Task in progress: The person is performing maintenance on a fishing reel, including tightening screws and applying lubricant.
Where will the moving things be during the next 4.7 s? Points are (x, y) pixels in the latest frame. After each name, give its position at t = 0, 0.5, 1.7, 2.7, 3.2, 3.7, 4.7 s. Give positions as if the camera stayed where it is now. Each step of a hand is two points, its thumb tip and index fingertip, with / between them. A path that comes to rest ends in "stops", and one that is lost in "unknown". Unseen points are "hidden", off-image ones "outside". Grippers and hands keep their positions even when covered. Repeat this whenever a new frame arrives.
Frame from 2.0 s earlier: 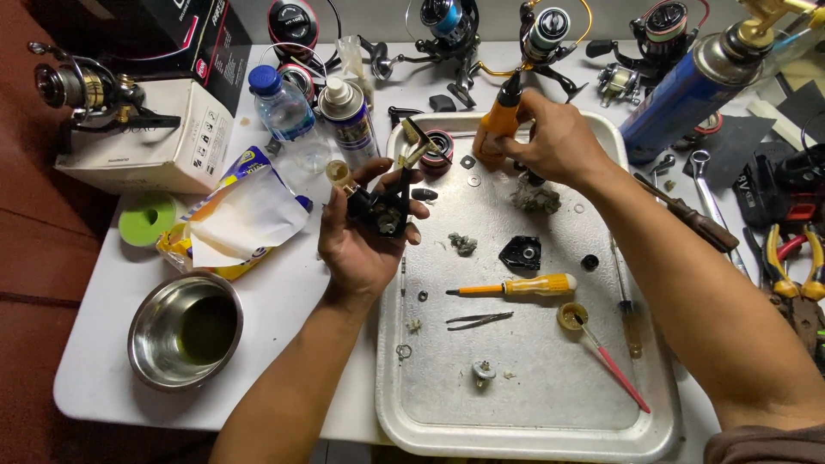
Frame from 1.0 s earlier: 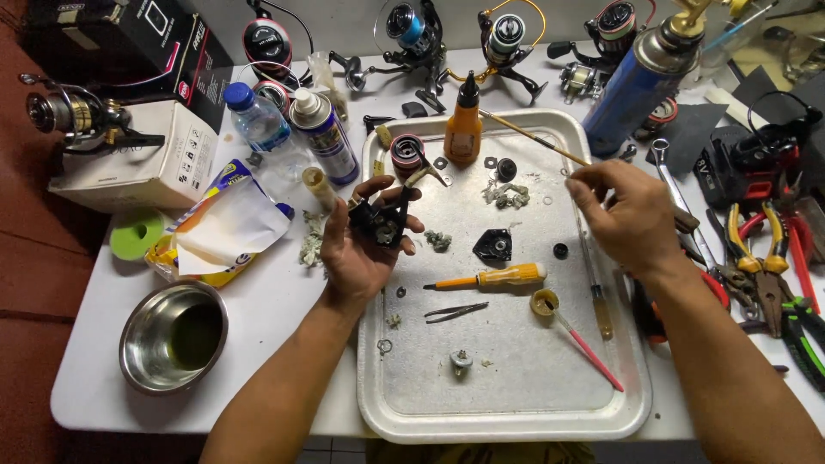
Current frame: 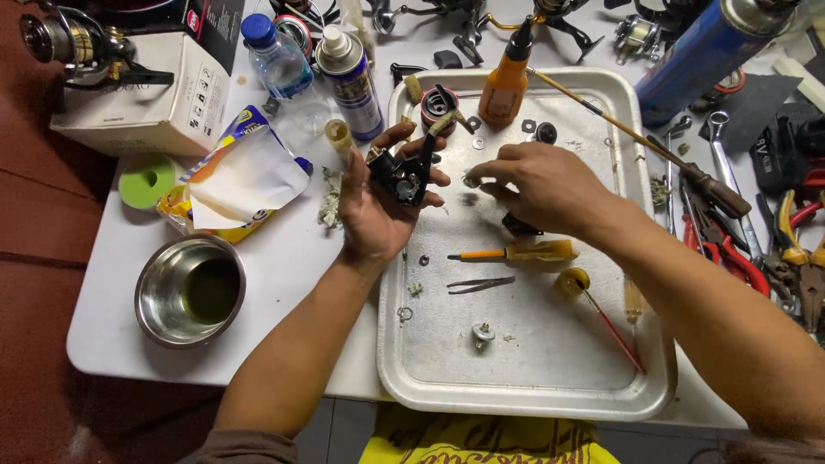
black fishing reel body: (402, 179) (403, 180) (421, 183) (426, 188) (425, 190) (428, 193) (436, 192)
silver drive gear: (482, 334) (482, 334) (482, 334) (490, 349) (461, 338) (491, 333) (520, 259)
small greasy tissue wad: (472, 180) (522, 179) stops
twisted dirty tissue strip: (544, 162) (543, 162) (547, 168) (558, 175) stops
left hand: (351, 150)/(409, 127) (353, 150)/(412, 129) (367, 152)/(430, 131) (376, 154)/(438, 136) (383, 162)/(446, 140) stops
right hand: (488, 186)/(478, 180) (560, 172)/(559, 154) (558, 174)/(552, 155) (501, 335)/(502, 331) (494, 369)/(480, 326) (506, 353)/(478, 320) (536, 273)/(512, 240)

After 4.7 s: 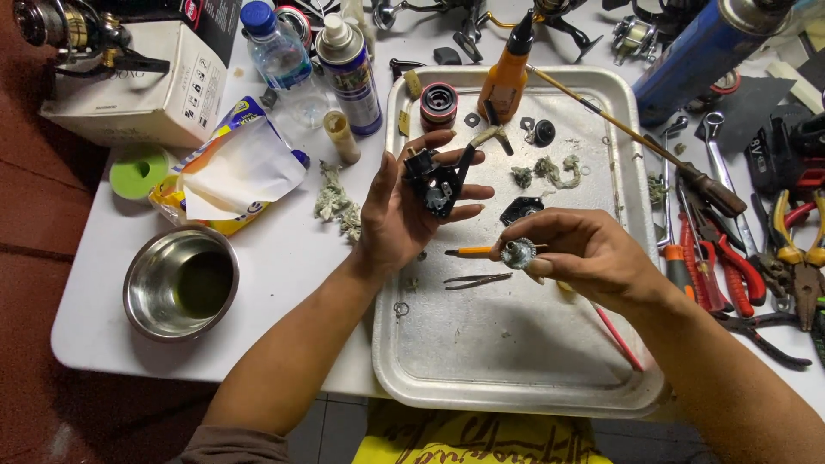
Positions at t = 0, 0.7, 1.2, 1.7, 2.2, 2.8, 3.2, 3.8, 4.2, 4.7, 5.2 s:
black fishing reel body: (434, 186) (459, 198) (458, 198) (459, 197) (462, 201) (446, 192) (437, 182) (295, 118) (307, 127) (359, 150) (437, 204)
silver drive gear: (518, 254) hidden hidden (471, 197) (471, 205) (449, 192) (439, 183) (297, 119) (310, 127) (360, 150) (440, 207)
large crumpled white tissue: (338, 204) (338, 204) (338, 204) (338, 204) (338, 204) (338, 204) (338, 204) (340, 234) (333, 229) (326, 223) (320, 219)
left hand: (383, 151)/(448, 132) (415, 188)/(471, 146) (420, 193)/(468, 144) (421, 194)/(465, 145) (429, 200)/(471, 145) (460, 194)/(454, 129) (428, 177)/(448, 124) (208, 107)/(278, 44) (217, 110)/(297, 48) (342, 172)/(363, 72) (435, 247)/(454, 124)
right hand: (534, 268)/(511, 234) (486, 212)/(477, 190) (481, 213)/(477, 192) (485, 202)/(486, 191) (490, 206)/(486, 203) (631, 138)/(636, 138) (609, 157)/(616, 149) (356, 212)/(360, 217) (354, 213)/(360, 221) (326, 223)/(315, 212) (503, 230)/(502, 208)

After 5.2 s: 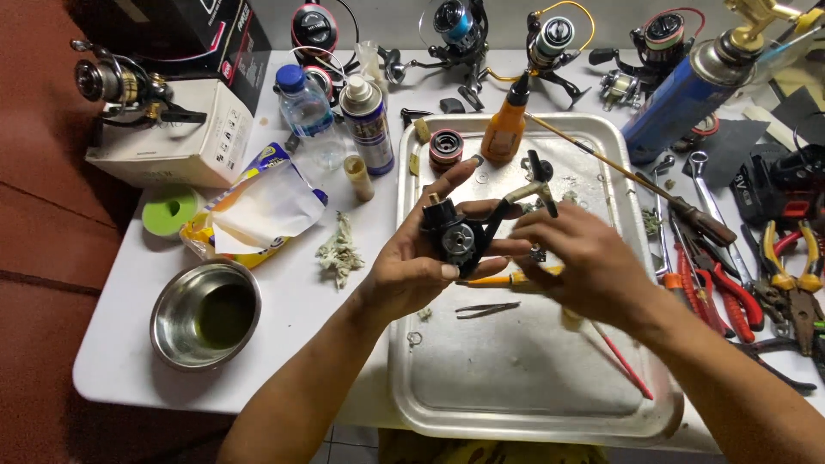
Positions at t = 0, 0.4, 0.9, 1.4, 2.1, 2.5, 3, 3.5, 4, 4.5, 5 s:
black fishing reel body: (455, 237) (459, 231) (415, 215) (381, 198) (420, 218) (422, 214) (423, 205) (422, 203) (409, 191) (421, 189) (494, 203)
silver drive gear: (458, 240) (458, 232) (416, 216) (382, 200) hidden hidden hidden hidden (411, 192) (423, 190) hidden
steel reel shaft with brass tip: hidden hidden hidden hidden hidden hidden (586, 106) (567, 190) (462, 200) (552, 186) (634, 107)
left hand: (455, 276)/(467, 169) (445, 212)/(472, 180) (380, 170)/(431, 171) (334, 157)/(394, 157) (382, 177)/(439, 187) (383, 176)/(440, 186) (386, 170)/(441, 182) (379, 167)/(439, 177) (364, 161)/(422, 162) (412, 199)/(434, 156) (507, 215)/(505, 196)
right hand: (513, 261)/(511, 241) (649, 185)/(651, 181) (702, 171)/(696, 169) (666, 181)/(663, 176) (525, 127)/(535, 128) (528, 120)/(541, 125) (637, 140)/(636, 137) (611, 212)/(607, 216) (507, 214)/(512, 218) (604, 193)/(591, 201) (675, 111)/(668, 137)

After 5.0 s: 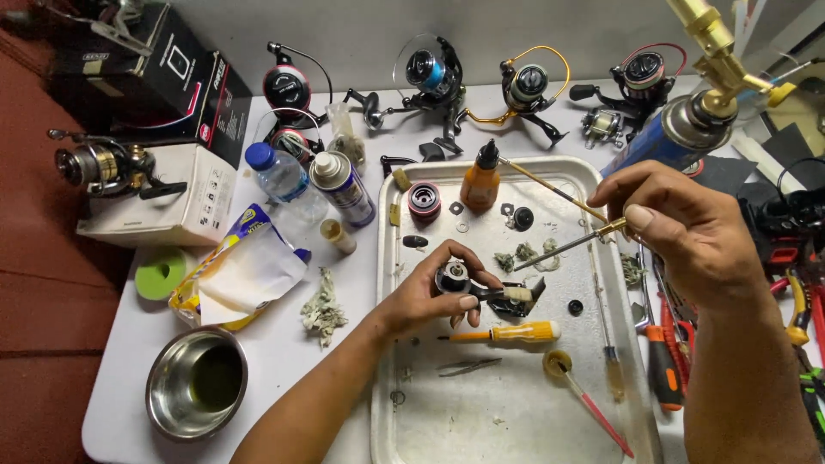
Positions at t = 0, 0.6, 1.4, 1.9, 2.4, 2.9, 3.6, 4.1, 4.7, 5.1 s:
black fishing reel body: (462, 285) (474, 295) (417, 251) (421, 254) (428, 259) (438, 268) (444, 278) (449, 285) (476, 328) (484, 334)
steel reel shaft with brass tip: (574, 244) (516, 222) (468, 245) (447, 281) (452, 286) stops
tiny metal washer: (578, 219) (578, 219) (578, 219) (578, 219) hidden hidden (567, 223) (544, 236) (498, 286) (494, 296)
left hand: (474, 301)/(474, 273) (489, 314)/(497, 291) (378, 227)/(423, 225) (388, 231)/(430, 228) (400, 241)/(443, 239) (410, 253)/(458, 250) (423, 274)/(473, 262) (438, 266)/(480, 266) (490, 286)/(514, 322) (494, 288)/(517, 325)
right hand: (632, 212)/(629, 231) (580, 230)/(586, 248) (506, 240)/(512, 243) (493, 271)/(497, 277) (597, 244)/(592, 241) (600, 244)/(597, 242) (588, 232)/(587, 236) (556, 248)/(558, 249) (510, 294)/(505, 294) (502, 297)/(496, 302)

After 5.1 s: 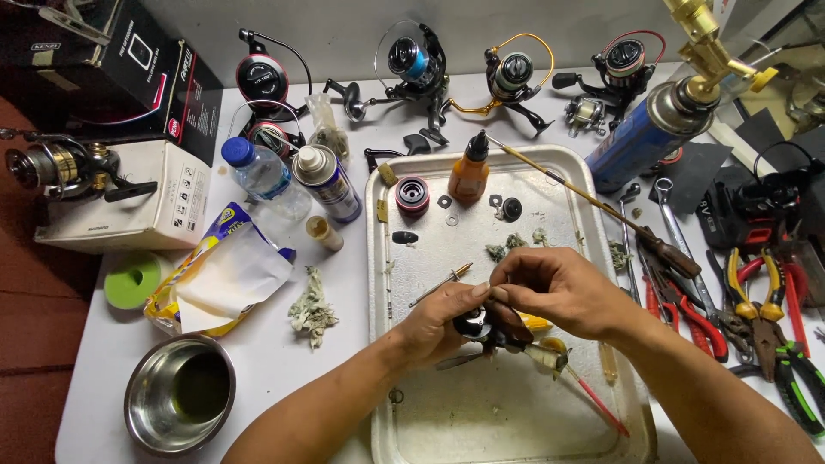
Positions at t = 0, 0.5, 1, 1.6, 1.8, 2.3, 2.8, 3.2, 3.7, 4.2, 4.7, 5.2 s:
black fishing reel body: (480, 327) (477, 322) (477, 327) (478, 331) (419, 265) (365, 232) (396, 242) (395, 267) (404, 273) (419, 274) (405, 269) (405, 270)
silver drive gear: hidden hidden hidden hidden hidden hidden hidden hidden (404, 275) (422, 278) (407, 273) (407, 275)
tiny metal washer: (490, 289) (503, 273) (491, 295) (508, 291) (529, 239) (468, 239) hidden hidden hidden hidden hidden hidden
left hand: (488, 281)/(512, 316) (480, 283)/(517, 301) (482, 288)/(518, 310) (491, 291)/(529, 303) (400, 218)/(456, 227) (320, 191)/(388, 192) (359, 207)/(421, 203) (352, 236)/(416, 227) (376, 243)/(417, 223) (388, 247)/(436, 231) (369, 238)/(422, 225) (368, 240)/(424, 227)
right hand: (497, 290)/(490, 295) (513, 266)/(494, 263) (506, 290)/(491, 277) (517, 289)/(510, 295) (533, 242)/(535, 239) (477, 239)/(479, 236) (567, 206)/(567, 203) (605, 209)/(605, 202) (598, 226)/(597, 216) (556, 248)/(556, 224) (556, 247)/(566, 236) (561, 251)/(567, 238)

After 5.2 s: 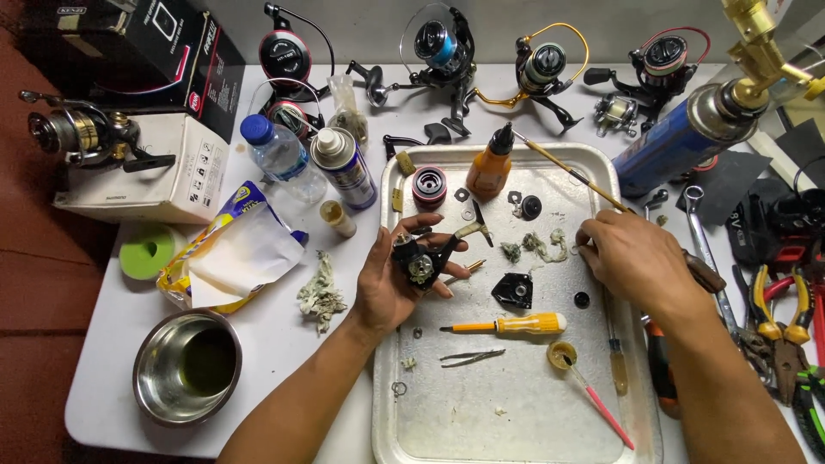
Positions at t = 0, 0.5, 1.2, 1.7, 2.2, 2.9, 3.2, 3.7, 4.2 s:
black fishing reel body: (419, 263) (420, 264) (421, 283) (426, 290) (457, 319) (455, 320) (456, 320) (460, 325) (463, 327)
tiny metal washer: hidden hidden (487, 235) (488, 238) (460, 275) hidden hidden hidden hidden
pink-handled grease brush: (601, 405) (601, 405) (601, 405) (601, 405) (601, 405) (604, 406) (584, 363) (619, 349) (610, 351)
left hand: (384, 230)/(441, 220) (385, 230)/(442, 222) (396, 236)/(451, 252) (411, 245)/(457, 259) (459, 278)/(477, 302) (460, 276)/(474, 306) (459, 277)/(473, 304) (462, 276)/(480, 303) (470, 283)/(486, 315)
right hand: (580, 255)/(587, 242) (574, 256)/(576, 245) (491, 243)/(497, 230) (494, 247)/(495, 234) (462, 276)/(471, 276) (584, 397)/(612, 381) (593, 403)/(605, 402) (603, 365)/(585, 356) (593, 367)/(576, 352)

